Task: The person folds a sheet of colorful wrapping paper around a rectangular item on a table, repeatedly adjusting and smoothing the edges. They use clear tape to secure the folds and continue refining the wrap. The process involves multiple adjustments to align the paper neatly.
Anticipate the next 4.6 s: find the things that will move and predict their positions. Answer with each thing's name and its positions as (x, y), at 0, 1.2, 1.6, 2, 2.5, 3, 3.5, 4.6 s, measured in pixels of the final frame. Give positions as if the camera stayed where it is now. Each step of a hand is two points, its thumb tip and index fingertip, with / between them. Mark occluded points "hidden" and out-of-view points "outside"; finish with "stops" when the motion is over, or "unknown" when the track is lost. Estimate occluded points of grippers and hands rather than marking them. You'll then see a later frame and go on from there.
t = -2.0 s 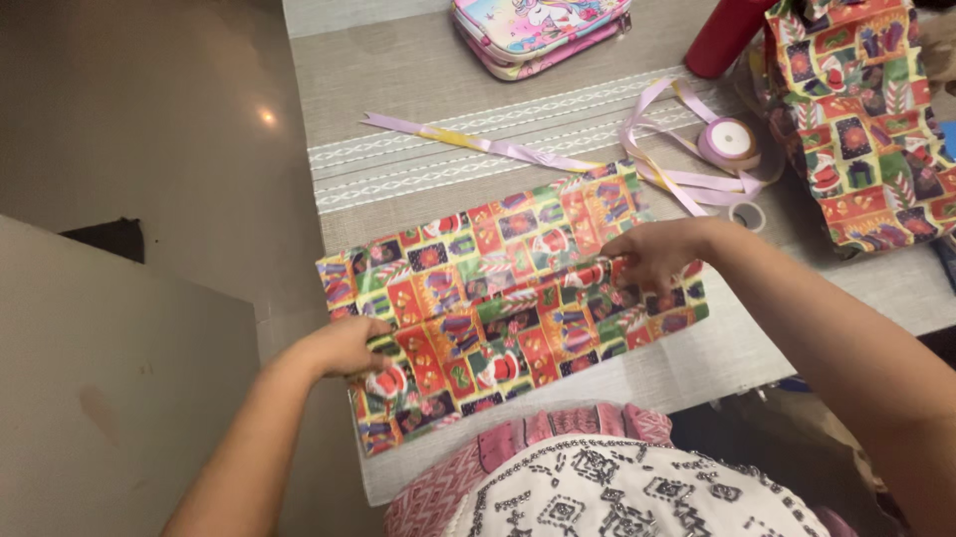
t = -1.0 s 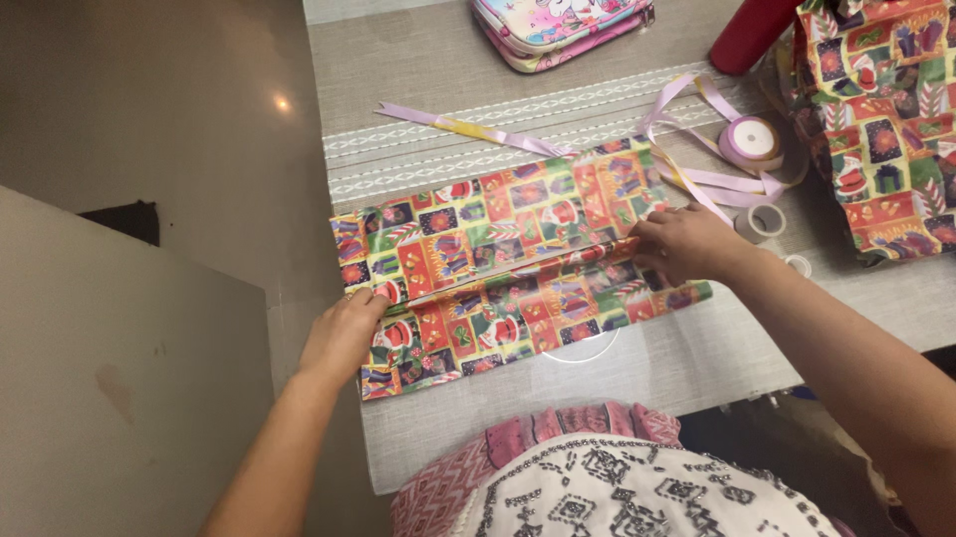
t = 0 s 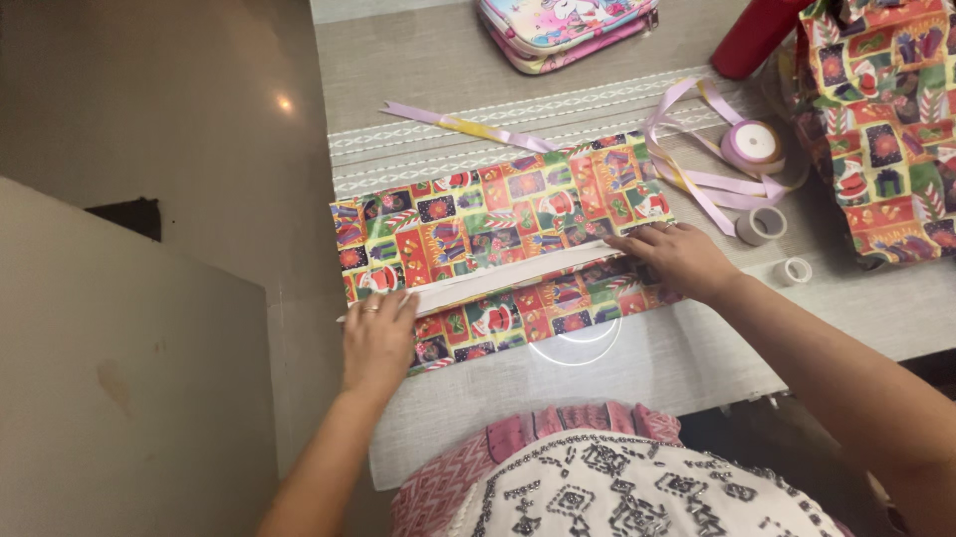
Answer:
left hand: (403, 327)/(413, 298) (450, 330)/(452, 287) (436, 338)/(453, 306) (440, 342)/(449, 302) (441, 342)/(447, 301) (441, 344)/(439, 304) (444, 341)/(440, 305) (451, 346)/(449, 306)
right hand: (671, 298)/(608, 238) (541, 310)/(514, 279) (541, 312)/(517, 276) (542, 313)/(519, 274) (543, 313)/(521, 270) (527, 303)/(505, 270) (491, 327)/(466, 289) (542, 317)/(529, 274)

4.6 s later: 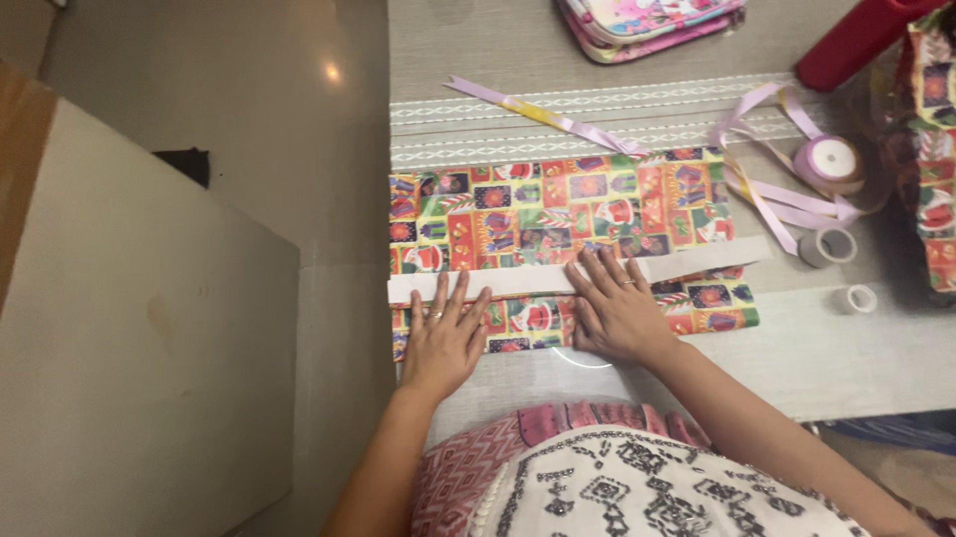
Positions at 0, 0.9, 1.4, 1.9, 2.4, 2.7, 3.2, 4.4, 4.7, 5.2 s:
colorful Christmas wrapping paper sheet: (565, 254) (553, 257) (551, 261) (545, 264) (552, 263) (557, 259) (554, 259) (553, 257) (552, 256) (565, 251)
left hand: (485, 329)/(487, 288) (479, 329)/(485, 290) (478, 331)/(483, 291) (477, 332)/(482, 292) (479, 332)/(484, 294) (481, 329)/(487, 288) (552, 321)/(567, 280) (550, 323)/(561, 277) (549, 320)/(561, 275) (547, 319)/(549, 273)
right hand: (580, 310)/(571, 265) (631, 295)/(625, 249) (754, 242)/(752, 225) (734, 227)/(732, 264) (717, 247)/(731, 235) (626, 299)/(626, 246) (628, 297)/(628, 245) (654, 298)/(646, 253) (659, 296)/(655, 245) (651, 303)/(653, 246)

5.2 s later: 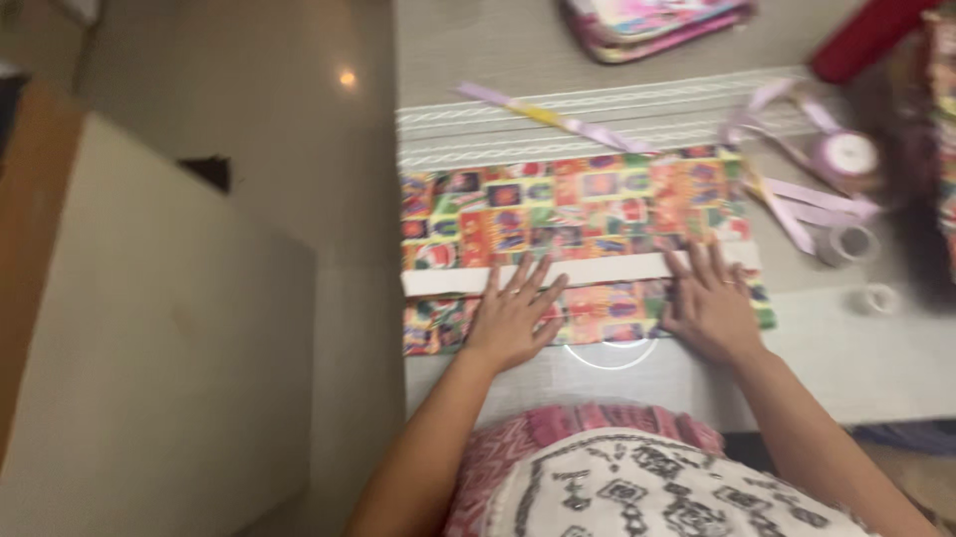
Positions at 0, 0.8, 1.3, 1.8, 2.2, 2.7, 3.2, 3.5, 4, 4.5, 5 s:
colorful Christmas wrapping paper sheet: (580, 254) (586, 251) (577, 251) (578, 248) (579, 251) (580, 251) (580, 256) (584, 255) (597, 258) (596, 267) (600, 270)
left hand: (559, 321)/(563, 274) (498, 321)/(498, 278) (516, 293)/(528, 260) (529, 269)/(528, 247) (535, 260)/(533, 245) (465, 262)/(462, 240) (456, 248)/(449, 240) (415, 232)/(398, 236) (431, 257)/(409, 227) (425, 232)/(442, 248) (521, 269)/(510, 269)
right hand: (667, 307)/(669, 249) (677, 300)/(676, 251) (623, 294)/(611, 247) (604, 271)/(595, 241) (577, 263)/(567, 239) (560, 264)/(549, 241) (519, 265)/(514, 241) (520, 268)/(513, 245) (521, 275)/(526, 247) (525, 291)/(524, 255) (528, 295)/(531, 259)

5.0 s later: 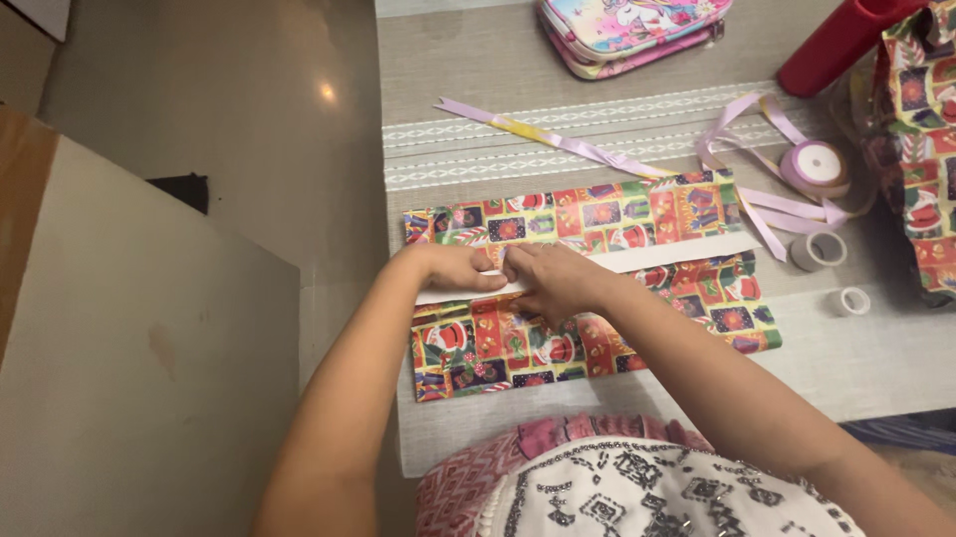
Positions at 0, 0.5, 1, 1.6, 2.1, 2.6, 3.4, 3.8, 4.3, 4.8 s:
left hand: (506, 287)/(495, 286) (495, 322)/(487, 283) (469, 317)/(469, 285) (453, 311)/(451, 289) (434, 314)/(432, 289) (418, 339)/(424, 303) (495, 360)/(479, 316) (492, 359)/(483, 316) (489, 357)/(489, 316) (495, 364)/(496, 321)
right hand: (515, 312)/(517, 276) (518, 311)/(513, 276) (522, 310)/(493, 281) (505, 313)/(481, 284) (513, 325)/(482, 289) (511, 357)/(486, 319) (515, 359)/(490, 320) (519, 357)/(495, 320) (541, 352)/(532, 307) (650, 315)/(650, 308)

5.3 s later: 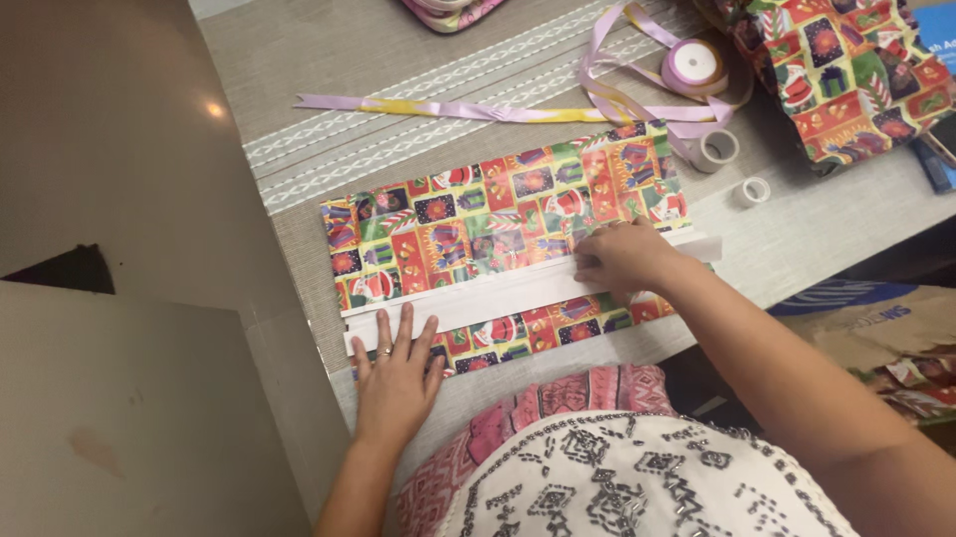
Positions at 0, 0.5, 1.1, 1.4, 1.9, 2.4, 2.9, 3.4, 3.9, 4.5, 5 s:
colorful Christmas wrapping paper sheet: (514, 252) (508, 255) (508, 254) (509, 252) (508, 250) (504, 254) (505, 249) (500, 250) (497, 246) (499, 241) (481, 246)
left hand: (442, 359)/(432, 317) (523, 338)/(517, 291) (521, 334)/(516, 288) (522, 333)/(517, 287) (521, 331)/(522, 288) (522, 331)/(516, 288) (501, 325)/(488, 282) (419, 342)/(378, 309) (477, 315)/(465, 277) (379, 344)/(349, 313) (374, 345)/(360, 314)
right hand: (586, 285)/(590, 269) (608, 279)/(610, 263) (683, 269)/(687, 252) (686, 252)/(704, 246) (566, 315)/(559, 261) (595, 308)/(600, 274) (558, 302)/(558, 253) (630, 275)/(655, 222) (548, 304)/(543, 251) (645, 265)/(661, 213) (619, 269)/(600, 224)

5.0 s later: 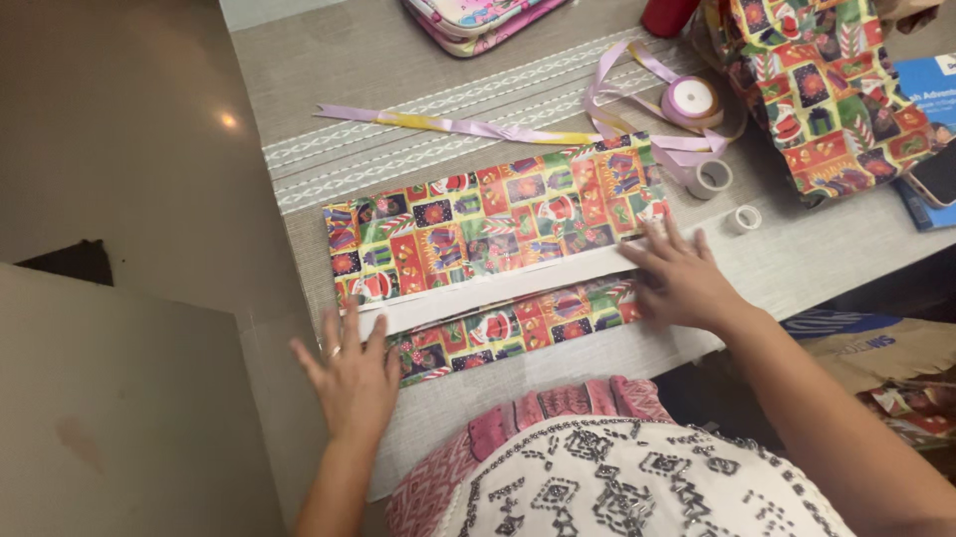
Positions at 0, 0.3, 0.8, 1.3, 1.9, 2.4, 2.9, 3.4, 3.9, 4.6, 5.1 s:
colorful Christmas wrapping paper sheet: (505, 261) (510, 265) (512, 268) (514, 269) (517, 277) (519, 277) (523, 267) (525, 263) (515, 268) (508, 276) (504, 279)
left hand: (395, 351)/(384, 320) (402, 322)/(405, 297) (390, 292)/(385, 287) (414, 302)/(405, 288) (424, 319)/(411, 298) (424, 299)/(410, 287) (499, 352)/(484, 306) (472, 319)/(442, 279) (420, 310)/(379, 281) (350, 349)/(319, 320) (354, 337)/(335, 323)
right hand: (638, 292)/(622, 247) (602, 272)/(587, 250) (601, 237)/(601, 233) (554, 262)/(546, 245) (544, 273)/(543, 253) (548, 256)/(547, 250) (527, 204)/(532, 193) (508, 308)/(481, 258) (590, 223)/(599, 187) (679, 201)/(675, 176) (670, 204)/(672, 183)

